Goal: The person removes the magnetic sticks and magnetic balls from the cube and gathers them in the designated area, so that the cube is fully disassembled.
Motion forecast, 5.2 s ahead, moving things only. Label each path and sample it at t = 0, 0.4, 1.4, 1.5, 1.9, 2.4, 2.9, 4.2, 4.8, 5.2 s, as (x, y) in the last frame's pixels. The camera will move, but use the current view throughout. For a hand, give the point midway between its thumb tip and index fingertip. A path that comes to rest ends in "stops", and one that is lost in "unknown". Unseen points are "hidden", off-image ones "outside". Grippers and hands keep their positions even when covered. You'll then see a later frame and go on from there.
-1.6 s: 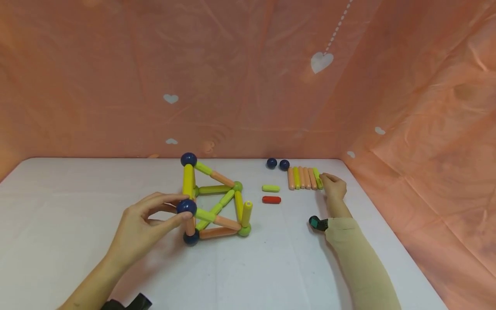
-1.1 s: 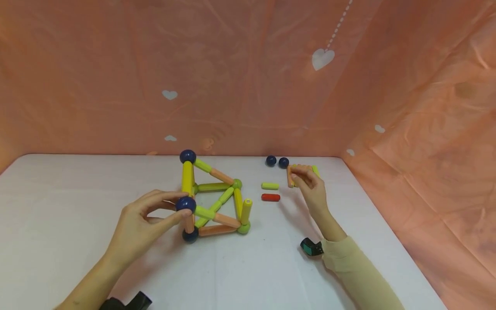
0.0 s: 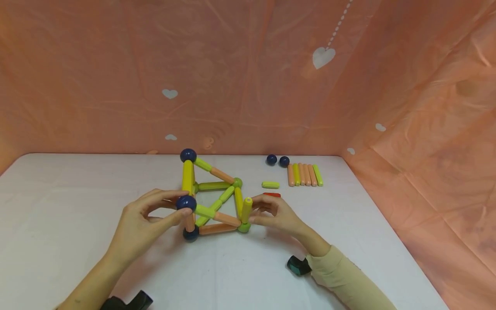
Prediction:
long yellow magnetic stick: (246, 210) (246, 209) (273, 188) (282, 183) (310, 170) (320, 164) (327, 167) hidden (322, 174) (322, 174)
right hand: (245, 213) (240, 220) (264, 197) (274, 192) (303, 177) (317, 170) (325, 173) (291, 168) (265, 179) (244, 192)

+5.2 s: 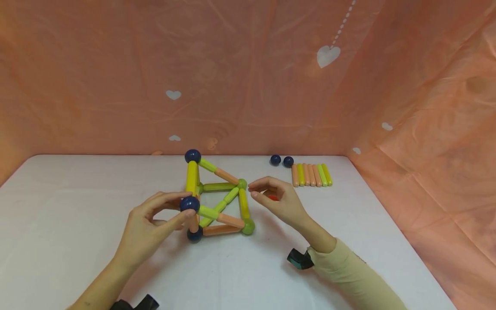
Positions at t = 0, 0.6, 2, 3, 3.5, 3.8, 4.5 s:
short light green magnetic stick: (209, 212) (209, 212) (222, 205) (261, 193) (276, 189) (277, 190) hidden
right hand: (248, 192) (213, 211) (214, 208) (256, 194) (273, 189) (275, 190) (255, 201)

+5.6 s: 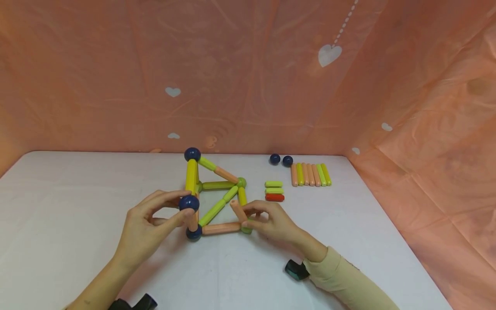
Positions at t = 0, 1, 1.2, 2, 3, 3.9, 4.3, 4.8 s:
long peach magnetic stick: (239, 211) (261, 187) (276, 181) (313, 171) (334, 175) stops
right hand: (237, 219) (258, 199) (274, 190) (311, 178) (334, 178) (313, 178) (289, 184) (261, 202)

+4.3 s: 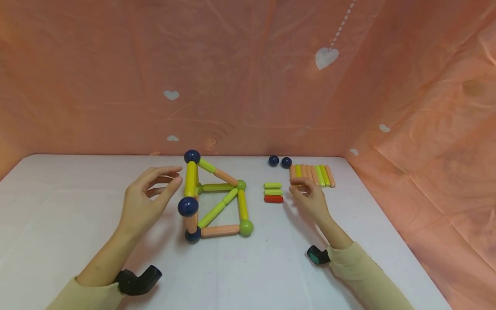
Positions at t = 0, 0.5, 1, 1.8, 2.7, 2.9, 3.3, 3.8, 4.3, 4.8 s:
dark blue magnetic ball: (188, 207) (188, 207) (188, 207) (202, 213) (241, 206) (244, 204) stops
long peach magnetic stick: (191, 224) (191, 224) (191, 224) (204, 230) (234, 224) (236, 221) stops
left hand: (178, 175) (182, 155) (187, 152) (175, 160) (176, 191) (178, 195) (180, 196) (184, 199) (191, 200) (191, 201)
right hand: (288, 185) (260, 203) (242, 224) (244, 211) (235, 186) (233, 184) (241, 179) (238, 203) (232, 205) (232, 206)

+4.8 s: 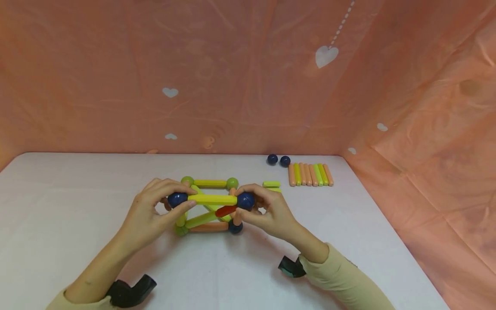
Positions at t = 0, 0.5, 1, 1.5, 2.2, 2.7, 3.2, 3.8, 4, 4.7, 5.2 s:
dark blue magnetic ball: (246, 201) (245, 201) (250, 202) (249, 201) (254, 200) (259, 195) (271, 179) (288, 156) (293, 152) (294, 159) (295, 159)
right hand: (232, 205) (232, 205) (233, 204) (235, 206) (241, 205) (241, 198) (260, 175) (284, 154) (290, 151) (292, 156) (290, 159)

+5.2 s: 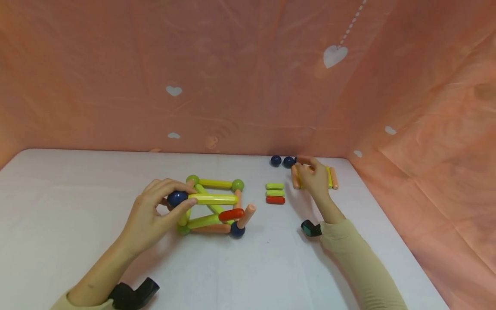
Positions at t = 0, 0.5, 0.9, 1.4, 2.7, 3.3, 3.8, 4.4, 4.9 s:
long peach magnetic stick: (246, 216) (246, 216) (246, 215) (245, 214) (303, 176) (338, 170) (340, 176) stops
right hand: (294, 161) (250, 199) (236, 222) (237, 226) (296, 184) (334, 176) (341, 180) (338, 176) (301, 177)

